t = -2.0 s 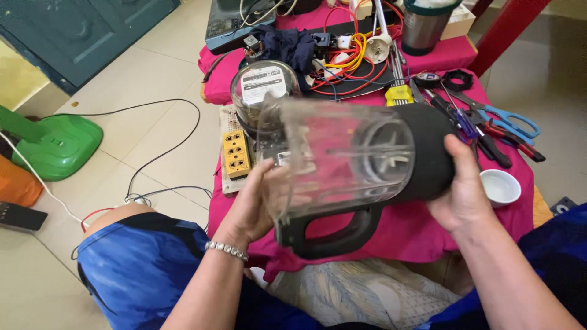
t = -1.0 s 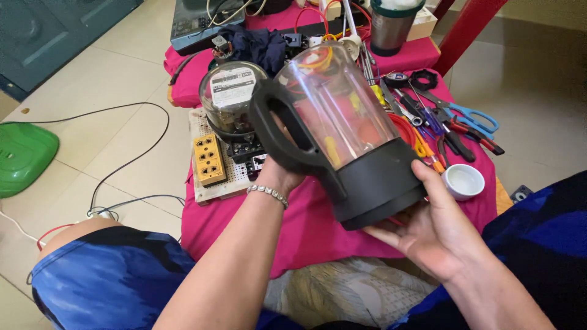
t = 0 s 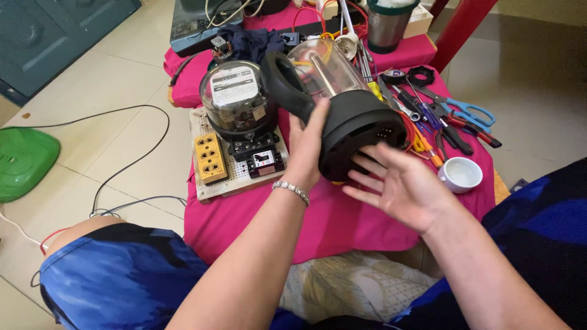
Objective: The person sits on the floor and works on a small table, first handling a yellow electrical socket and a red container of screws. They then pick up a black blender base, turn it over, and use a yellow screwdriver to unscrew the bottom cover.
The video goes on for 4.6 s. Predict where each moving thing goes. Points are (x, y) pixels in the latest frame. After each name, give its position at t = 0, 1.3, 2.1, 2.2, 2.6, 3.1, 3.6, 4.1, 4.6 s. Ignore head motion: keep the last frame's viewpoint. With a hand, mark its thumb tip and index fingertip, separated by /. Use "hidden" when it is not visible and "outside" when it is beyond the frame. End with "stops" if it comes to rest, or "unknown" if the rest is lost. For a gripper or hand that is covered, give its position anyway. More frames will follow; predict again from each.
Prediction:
clear blender jar with black base and handle: (339, 110) (342, 109) (336, 108) (337, 101) (335, 86) (332, 72) (327, 72) stops
left hand: (334, 93)/(298, 101) (308, 106)/(298, 117) (296, 98)/(305, 119) (294, 84)/(312, 106) (277, 63)/(303, 86) (271, 62)/(300, 80) (275, 72)/(280, 85) (270, 80)/(276, 85) (272, 78)/(275, 84)
right hand: (380, 137)/(365, 147) (368, 169)/(366, 169) (367, 152)/(384, 140) (369, 136)/(388, 127) (349, 100)/(385, 81) (346, 83)/(388, 70) (341, 84)/(384, 67) (325, 95)/(380, 59) (328, 101)/(379, 63)

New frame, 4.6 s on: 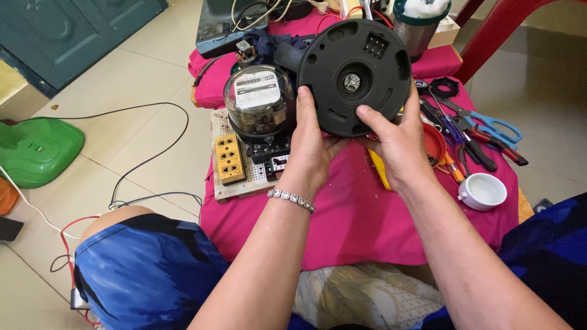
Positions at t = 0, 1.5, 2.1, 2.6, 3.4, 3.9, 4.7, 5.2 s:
clear blender jar with black base and handle: (351, 77) (351, 79) (345, 118) (344, 121) (349, 121) (348, 121) (342, 120) (343, 118)
yellow and red screwdriver: (376, 160) (376, 160) hidden hidden (397, 181) (397, 182) (400, 183) (402, 167)
left hand: (301, 79)/(300, 85) (299, 82)/(299, 88) (292, 117)/(324, 133) (314, 131)/(318, 144) (343, 122)/(311, 120) (345, 119)/(312, 119) (353, 179)/(297, 136) (346, 161)/(305, 127)
right hand: (354, 104)/(408, 69) (362, 96)/(404, 71) (354, 155)/(386, 132) (349, 178)/(380, 141) (401, 190)/(407, 183) (392, 193)/(395, 179) (387, 194)/(399, 181) (375, 170)/(400, 156)

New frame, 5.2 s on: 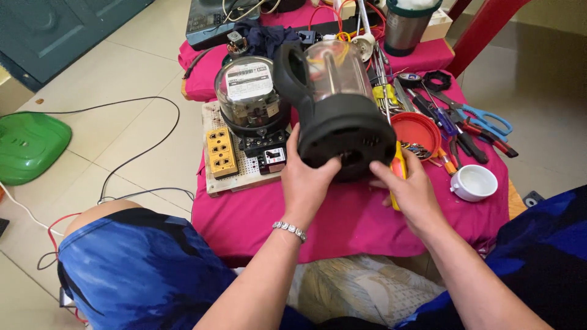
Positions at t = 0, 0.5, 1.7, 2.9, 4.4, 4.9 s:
clear blender jar with black base and handle: (338, 112) (348, 89) (370, 99) (365, 88) stops
yellow and red screwdriver: (397, 160) (408, 115) (465, 208) (473, 162) (496, 125) (474, 150)
left hand: (341, 155)/(299, 121) (342, 102)/(297, 69) (370, 141)/(333, 89) (362, 111)/(323, 64) (361, 106)/(326, 58) (361, 113)/(326, 63)
right hand: (370, 164)/(395, 149) (386, 110)/(399, 107) (488, 216)/(453, 235) (502, 157)/(435, 161) (519, 124)/(437, 119) (499, 143)/(428, 142)

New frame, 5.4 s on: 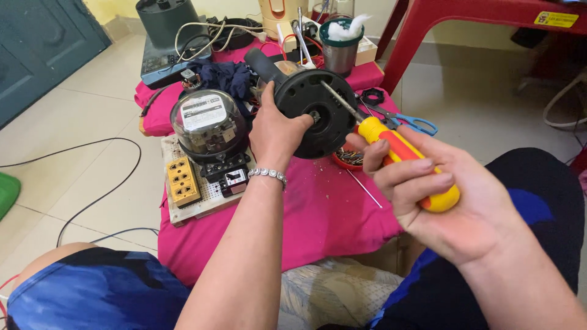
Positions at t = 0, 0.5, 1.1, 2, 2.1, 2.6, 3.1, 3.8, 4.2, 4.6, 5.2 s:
clear blender jar with black base and handle: (307, 105) (309, 101) (314, 109) (315, 116) (315, 119) (314, 121) (310, 123) (306, 124) (307, 124) (301, 127) (305, 124)
yellow and red screwdriver: (380, 138) (383, 126) (385, 144) (406, 184) (402, 193) (396, 225) (371, 240) (360, 246) (360, 248) (357, 249) (361, 247)
left hand: (304, 122)/(269, 83) (305, 117)/(271, 80) (315, 127)/(279, 86) (321, 151)/(286, 108) (322, 156)/(287, 112) (319, 170)/(289, 123) (315, 177)/(286, 131) (310, 180)/(281, 134) (310, 184)/(277, 136) (295, 190)/(270, 165) (311, 178)/(300, 131)
right hand: (407, 130)/(354, 138) (406, 124)/(352, 125) (409, 140)/(371, 147) (426, 176)/(406, 206) (421, 187)/(402, 212) (420, 228)/(389, 224) (392, 246)/(361, 255) (373, 242)/(343, 248) (374, 239)/(343, 242) (348, 252)/(345, 244) (345, 245)/(338, 230)

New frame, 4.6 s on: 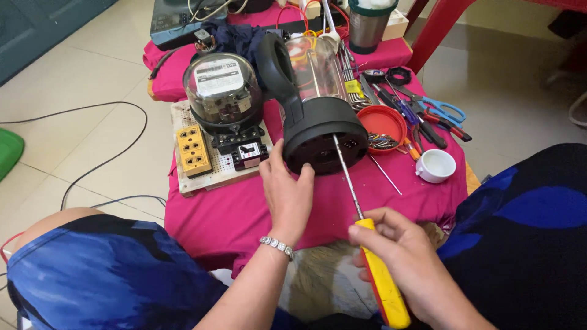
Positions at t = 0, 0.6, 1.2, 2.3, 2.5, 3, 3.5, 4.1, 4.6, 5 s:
yellow and red screwdriver: (367, 230) (371, 229) (380, 225) (381, 225) (375, 228) (388, 223) (378, 229) (375, 231) (380, 227) (375, 229)
left hand: (305, 169)/(280, 141) (323, 157)/(315, 106) (323, 156)/(315, 106) (321, 156)/(316, 107) (322, 156)/(316, 106) (324, 156)/(319, 107) stops
right hand: (358, 233)/(355, 225) (355, 225)/(347, 211) (374, 205)/(360, 209) (371, 187)/(347, 183) (365, 191)/(349, 191) (374, 181)/(350, 180) (364, 179)/(354, 188) (358, 174)/(347, 180) (352, 169)/(353, 175) (348, 170)/(349, 171)

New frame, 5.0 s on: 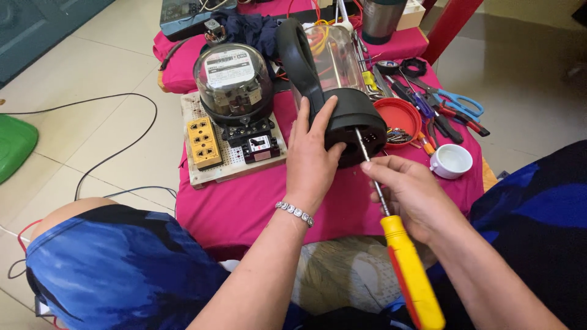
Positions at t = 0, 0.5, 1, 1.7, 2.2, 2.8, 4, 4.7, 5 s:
clear blender jar with black base and handle: (336, 92) (334, 94) (331, 91) (330, 94) (326, 92) (316, 92) (319, 93) stops
yellow and red screwdriver: (393, 226) (396, 223) (407, 232) (417, 231) (414, 227) (387, 187) (419, 179) (433, 167) (438, 165)
left hand: (343, 149)/(334, 97) (347, 148)/(335, 99) (347, 148)/(323, 95) (355, 133)/(355, 130) (348, 127)/(347, 127) (352, 128)/(352, 126) (342, 144)/(325, 101) stops
right hand: (366, 166)/(365, 166) (371, 153)/(356, 159) (380, 168)/(370, 177) (396, 166)/(381, 177) (398, 164)/(381, 173) (363, 132)/(363, 141) (399, 134)/(402, 153) (421, 132)/(435, 123) (416, 97)/(425, 124)

